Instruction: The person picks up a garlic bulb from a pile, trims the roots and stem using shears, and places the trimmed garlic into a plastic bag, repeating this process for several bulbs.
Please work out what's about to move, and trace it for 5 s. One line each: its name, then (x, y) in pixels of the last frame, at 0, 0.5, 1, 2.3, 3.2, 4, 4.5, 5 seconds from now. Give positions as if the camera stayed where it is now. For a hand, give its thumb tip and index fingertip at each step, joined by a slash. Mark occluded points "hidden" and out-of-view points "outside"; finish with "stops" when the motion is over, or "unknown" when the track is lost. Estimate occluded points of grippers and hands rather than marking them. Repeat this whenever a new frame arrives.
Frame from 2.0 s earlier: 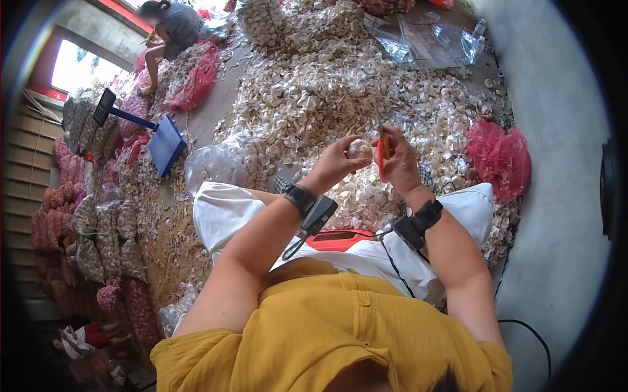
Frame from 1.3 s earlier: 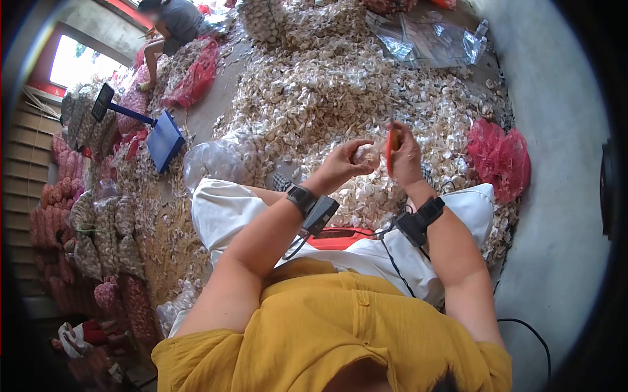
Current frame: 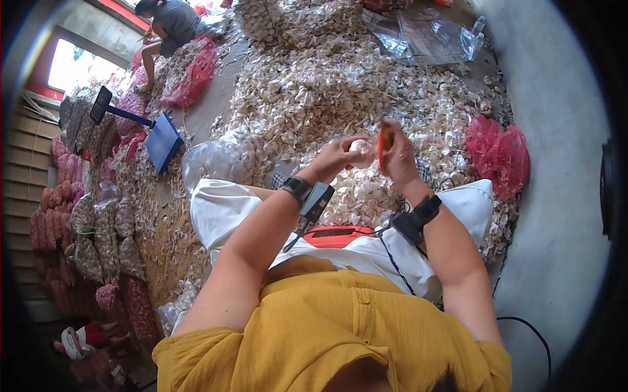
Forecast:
orange and yellow shears: (381, 141) (380, 137) (375, 145) (388, 138) (395, 133) (385, 138) stops
white garlic bulb: (360, 150) (356, 146) (361, 149) (364, 150) (360, 150) (363, 156) (349, 141) (362, 142)
left hand: (364, 155)/(369, 144) (358, 149)/(362, 138) (367, 156)/(368, 143) (358, 158)/(361, 136) (355, 150)/(361, 137) (358, 160)/(364, 143) (348, 148)/(348, 129) (362, 151)/(364, 131)
right hand: (375, 142)/(382, 125) (372, 148)/(377, 124) (368, 148)/(374, 130) (377, 145)/(385, 130) (389, 140)/(394, 124) (376, 146)/(379, 131) stops

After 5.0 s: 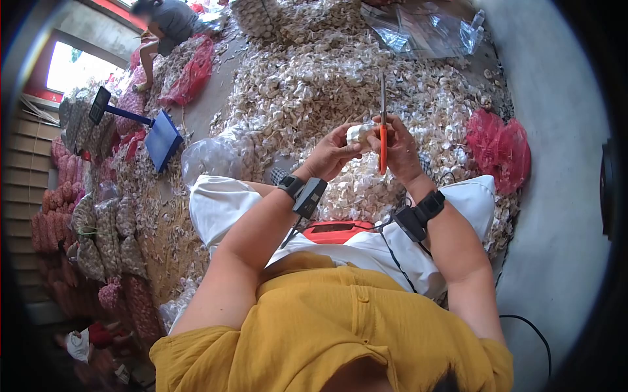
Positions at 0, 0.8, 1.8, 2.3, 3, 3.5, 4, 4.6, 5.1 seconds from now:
orange and yellow shears: (383, 129) (382, 132) (387, 136) (379, 133) (380, 133) (394, 129) (396, 126) (375, 133) (387, 125)
white garlic bulb: (360, 136) (360, 138) (360, 148) (354, 148) (358, 142) (363, 137) (357, 137) (357, 141) (369, 133)
left hand: (360, 145)/(363, 125) (366, 149)/(363, 126) (360, 156)/(363, 136) (353, 154)/(357, 135) (361, 151)/(357, 131) (358, 140)/(360, 126) (356, 140)/(350, 124) (346, 126)/(346, 132) (355, 145)/(357, 141)
right hand: (369, 140)/(376, 121) (373, 141)/(376, 124) (377, 142)/(383, 124) (368, 143)/(374, 124) (361, 145)/(373, 125) (379, 134)/(385, 120) (383, 130)/(391, 114) (362, 155)/(368, 126) (371, 146)/(381, 119)

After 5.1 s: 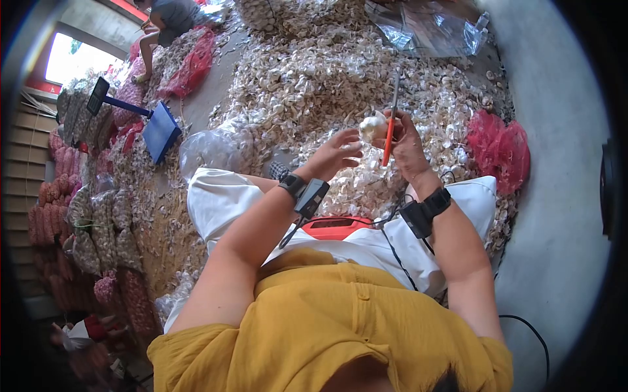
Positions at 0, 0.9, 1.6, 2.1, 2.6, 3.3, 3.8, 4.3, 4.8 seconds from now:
orange and yellow shears: (391, 122) (412, 116) (375, 141) (368, 145) (369, 144) (377, 128) (381, 129) (382, 129) (394, 123)
white garlic bulb: (373, 128) (373, 149) (340, 124) (333, 124) (334, 123) (347, 129) (363, 141) (363, 141) (376, 123)
left hand: (358, 140)/(360, 136) (373, 161)/(375, 134) (349, 137)/(342, 112) (345, 136)/(338, 111) (349, 136)/(336, 112) (360, 129)/(350, 121) (354, 125)/(362, 136) (357, 131)/(363, 131) (360, 131)/(361, 122)
right hand: (375, 142)/(385, 114) (396, 122)/(405, 111) (374, 149)/(372, 128) (368, 156)/(367, 136) (368, 153)/(370, 134) (362, 148)/(370, 119) (370, 146)/(372, 119) (377, 138)/(371, 124) (390, 122)/(381, 115)

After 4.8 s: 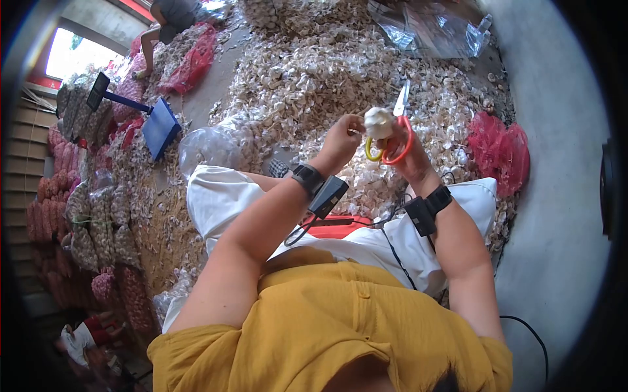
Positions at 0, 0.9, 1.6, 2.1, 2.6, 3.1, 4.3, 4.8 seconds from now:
orange and yellow shears: (396, 122) (392, 125) (392, 127) (381, 127) (382, 135) (366, 145) (357, 140) (362, 137)
white garlic bulb: (379, 122) (372, 129) (371, 137) (361, 138) (234, 99) (186, 165) hidden hidden
left hand: (362, 130)/(363, 121) (366, 119)/(366, 124) (376, 134)/(374, 127) (359, 123)/(374, 133) (242, 98)/(237, 88) (191, 160)/(190, 161) (184, 167)/(185, 168) (181, 156)/(173, 164)
right hand: (393, 122)/(383, 115) (381, 131)/(384, 121) (379, 129)/(379, 125) (371, 144)/(375, 120) (372, 150)/(376, 133) (360, 158)/(361, 141) (355, 148)/(356, 136) (360, 147)/(359, 133)

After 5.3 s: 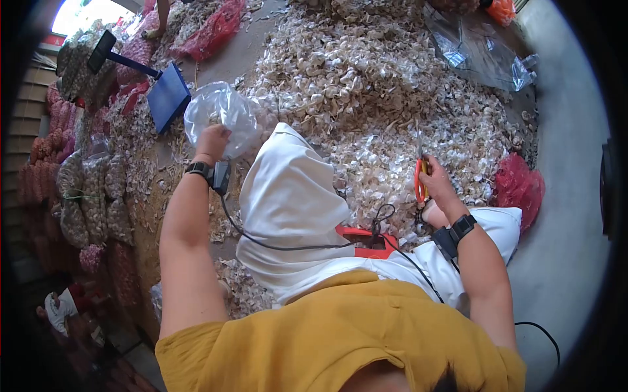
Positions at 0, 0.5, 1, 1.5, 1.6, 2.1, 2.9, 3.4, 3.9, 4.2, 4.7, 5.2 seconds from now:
orange and yellow shears: (421, 165) (438, 158) (456, 128) (448, 110) (447, 111) (434, 124) (411, 190) (413, 183) (438, 163) stops
white garlic bulb: hidden hidden hidden hidden hidden (324, 121) (378, 159) (378, 152) (415, 166) stops
left hand: (231, 136)/(227, 137) (228, 118)/(221, 106) (335, 146)/(334, 146) (317, 125)/(315, 129) (316, 118)/(318, 124) (312, 117)/(315, 118) (387, 171)/(381, 151) (389, 159)/(378, 141) (415, 168)/(413, 159) (406, 158)/(406, 157) (411, 169)/(413, 163) (416, 169)/(418, 156)
right hand: (418, 173)/(420, 156) (435, 163)/(432, 149) (472, 122)/(443, 121) (451, 103)/(437, 109) (452, 106)/(439, 112) (426, 127)/(422, 118) (408, 200)/(414, 178) (412, 189)/(414, 172) (428, 173)/(427, 154) (430, 173)/(430, 156) (432, 171)/(428, 155) (424, 178)/(437, 152)

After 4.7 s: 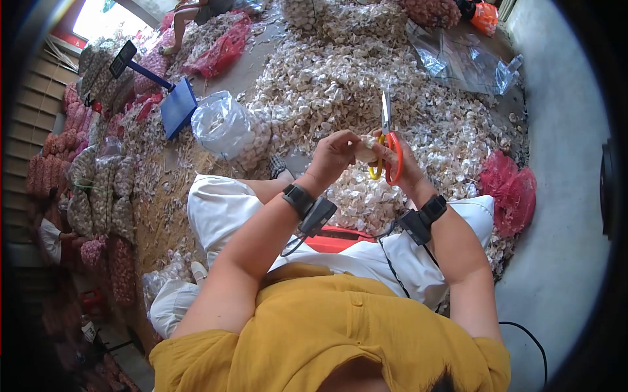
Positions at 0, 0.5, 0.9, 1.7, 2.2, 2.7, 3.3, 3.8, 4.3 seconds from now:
orange and yellow shears: (387, 139) (385, 141) (371, 149) (378, 145) (398, 136) (394, 137) (396, 135) (386, 140) (388, 141)
white garlic bulb: (366, 149) (363, 144) (344, 131) (363, 151) (373, 145) (372, 150) (370, 144) (370, 153) (371, 155)
left hand: (360, 147)/(362, 141) (360, 143)/(367, 136) (353, 147)/(343, 120) (365, 147)/(366, 146) (359, 137)/(364, 141) (370, 140)/(371, 144) (357, 141)/(369, 154) (359, 137)/(365, 150) (361, 137)/(368, 145)
right hand: (377, 145)/(376, 135) (371, 154)/(382, 128) (371, 158)/(373, 139) (365, 157)/(373, 134) (381, 138)/(388, 129) (378, 142)/(385, 130) (380, 141)/(386, 130) (374, 148)/(379, 135) (375, 153)/(381, 135)

